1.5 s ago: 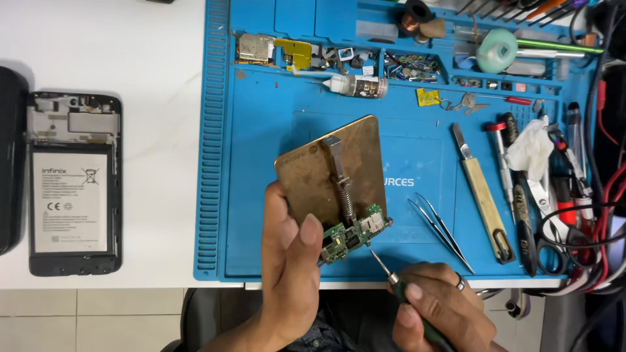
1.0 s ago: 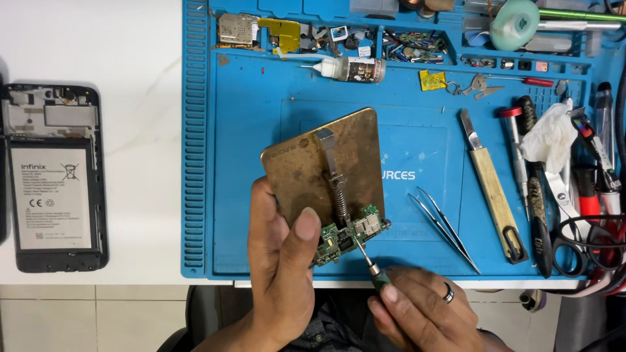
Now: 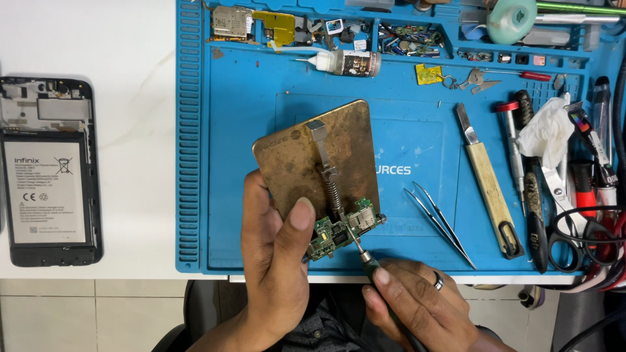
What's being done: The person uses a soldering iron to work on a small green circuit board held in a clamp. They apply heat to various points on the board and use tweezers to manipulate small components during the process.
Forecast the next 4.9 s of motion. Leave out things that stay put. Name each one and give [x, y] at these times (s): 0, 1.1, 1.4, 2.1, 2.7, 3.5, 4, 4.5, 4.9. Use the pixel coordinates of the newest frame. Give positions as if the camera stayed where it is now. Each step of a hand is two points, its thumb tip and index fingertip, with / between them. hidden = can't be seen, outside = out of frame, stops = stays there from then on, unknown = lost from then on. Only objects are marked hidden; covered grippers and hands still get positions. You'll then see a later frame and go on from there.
right hand: [366, 300]/[379, 277] [369, 301]/[382, 274] [371, 301]/[381, 275] [376, 302]/[385, 279] [375, 302]/[382, 277] [376, 301]/[384, 281] [376, 303]/[384, 278] [376, 303]/[385, 277] [384, 304]/[391, 278]

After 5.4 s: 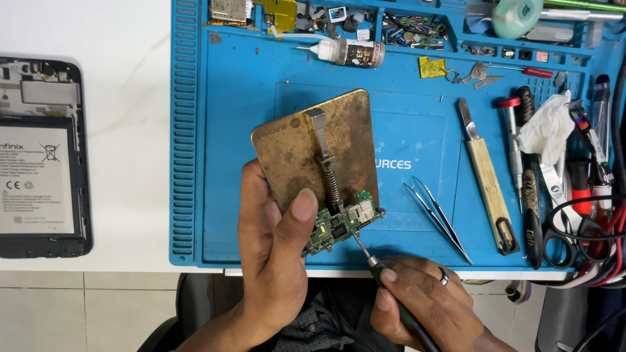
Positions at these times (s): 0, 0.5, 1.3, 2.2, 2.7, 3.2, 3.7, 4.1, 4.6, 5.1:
brass circuit board clamp: [319, 158] [319, 159] [329, 169] [335, 182] [337, 168] [336, 168] [335, 169] [335, 170] stops
small green circuit board: [342, 221] [342, 222] [342, 230] [339, 239] [340, 220] [340, 220] [339, 220] [339, 220] [339, 221] [340, 226]
green-handled soldering iron: [393, 291] [391, 290] [423, 306] [425, 331] [432, 340] [434, 341] [439, 340] [439, 340] [442, 341] [440, 330]
left hand: [302, 203]/[301, 167] [305, 202]/[301, 168] [308, 195]/[314, 168] [304, 192]/[317, 140] [303, 185]/[275, 138] [305, 185]/[276, 139] [305, 185]/[275, 140] [305, 185]/[275, 140] [304, 186]/[275, 141] [309, 196]/[275, 141]
right hand: [383, 300]/[388, 274] [382, 299]/[387, 273] [405, 299]/[412, 278] [384, 305]/[389, 287] [382, 304]/[383, 283] [383, 306]/[384, 284] [396, 301]/[395, 282] [394, 301]/[393, 283] [399, 302]/[395, 283] [392, 291]/[395, 268]

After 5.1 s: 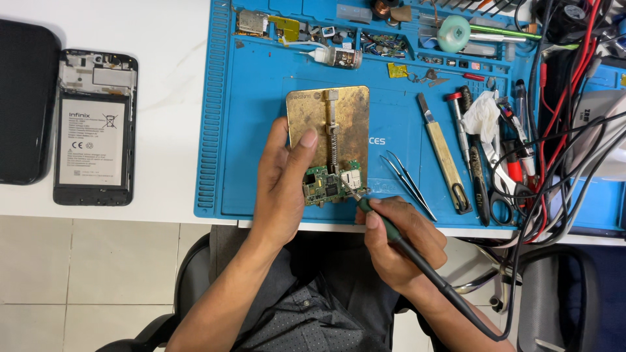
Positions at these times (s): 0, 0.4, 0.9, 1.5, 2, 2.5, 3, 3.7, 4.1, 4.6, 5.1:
brass circuit board clamp: [329, 144] [329, 143] [329, 144] [333, 144] [322, 159] [382, 277] outside outside outside outside outside
small green circuit board: [332, 184] [332, 183] [332, 185] [335, 185] [320, 203] outside outside outside outside outside outside
green-handled soldering iron: [407, 248] [406, 249] [405, 249] outside outside outside outside outside outside outside outside
left hand: [310, 148]/[281, 125] [310, 147]/[283, 122] [311, 145]/[302, 114] [312, 145]/[313, 109] [269, 156]/[324, 136] [300, 284]/[410, 217] outside/[392, 305] outside/[456, 333] outside/[452, 335] outside/[449, 332] outside/[449, 331]
right hand: [371, 221]/[374, 209] [372, 222]/[374, 211] [370, 222]/[372, 210] outside unknown

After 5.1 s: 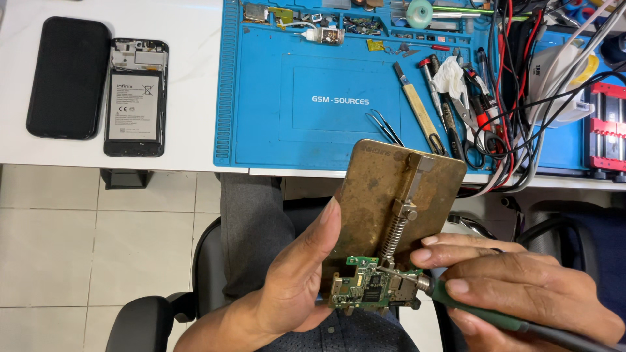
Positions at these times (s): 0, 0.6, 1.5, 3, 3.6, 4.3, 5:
brass circuit board clamp: [395, 216] [390, 214] [394, 217] [378, 204] [375, 203] stops
small green circuit board: [373, 284] [368, 281] [371, 283] [366, 263] stops
green-handled soldering iron: [483, 312] [477, 310] [481, 313] [446, 310] [442, 313] stops
left hand: [337, 211]/[405, 191] [335, 209]/[406, 194] [338, 210]/[409, 196] [325, 195]/[415, 202] [323, 194]/[388, 170] [320, 195]/[381, 172] [320, 193]/[405, 188]
right hand: [454, 320]/[448, 288] [448, 320]/[444, 289] [454, 325]/[443, 291] [428, 335]/[425, 291] [436, 334]/[425, 289] [431, 338]/[422, 287] [429, 340]/[419, 290]

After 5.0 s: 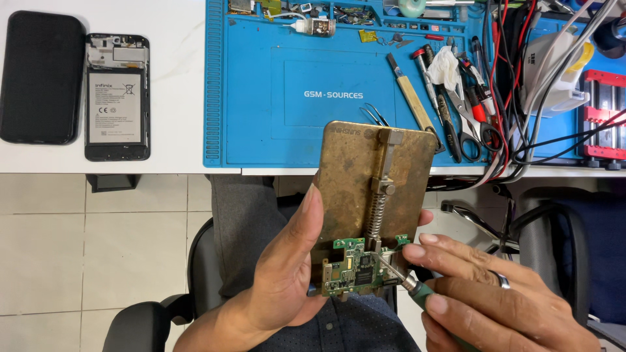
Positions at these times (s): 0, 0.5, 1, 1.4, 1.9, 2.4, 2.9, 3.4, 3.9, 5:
brass circuit board clamp: [372, 204] [369, 203] [368, 203] [368, 203] [365, 205] [317, 175] [321, 187] [314, 188] [314, 186] [306, 183]
small green circuit board: [364, 266] [361, 265] [360, 265] [360, 265] [361, 262] [336, 233] [361, 244] [355, 248] [356, 247] [347, 245]
green-handled soldering iron: [442, 316] [444, 317] [443, 316] [443, 316] [436, 306] [458, 289] [438, 297] [410, 303] stops
left hand: [315, 197]/[403, 187] [310, 198]/[373, 169] [310, 199]/[372, 168] [310, 201]/[360, 167] [307, 190]/[399, 184] [229, 174]/[346, 124] [225, 209]/[348, 129] [224, 222]/[344, 133] [226, 221]/[346, 132] [216, 217]/[336, 130]
right hand: [431, 342]/[421, 294] [436, 347]/[423, 293] [432, 350]/[422, 293] outside/[424, 293] [444, 334]/[424, 271] [435, 300]/[469, 275] [421, 296]/[437, 272] [393, 301]/[413, 282] [389, 301]/[408, 278] [390, 299]/[410, 284]

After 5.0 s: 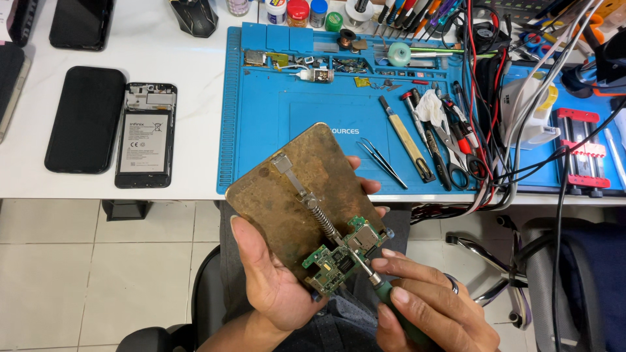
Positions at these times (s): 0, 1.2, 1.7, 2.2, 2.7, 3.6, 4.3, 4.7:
brass circuit board clamp: [307, 203] [309, 204] [311, 203] [305, 203] [310, 202] [316, 200] [260, 215] [265, 237]
small green circuit board: [341, 255] [341, 255] [344, 255] [338, 254] [346, 250] [346, 250] [314, 241] [323, 259]
green-handled soldering iron: [396, 310] [398, 310] [398, 309] [418, 316] [397, 316] [412, 318] [375, 325] [377, 331]
left hand: [234, 229]/[331, 161] [239, 224]/[344, 172] [242, 226]/[342, 174] [235, 223]/[330, 166] [246, 236]/[331, 176] [250, 215]/[340, 154] [209, 276]/[258, 169] [221, 319]/[301, 198]
right hand: [383, 309]/[398, 292] [389, 311]/[399, 287] [386, 307]/[398, 290] [417, 323]/[428, 302] [392, 321]/[405, 304] [416, 327]/[424, 308] [385, 344]/[387, 324] outside/[390, 337]

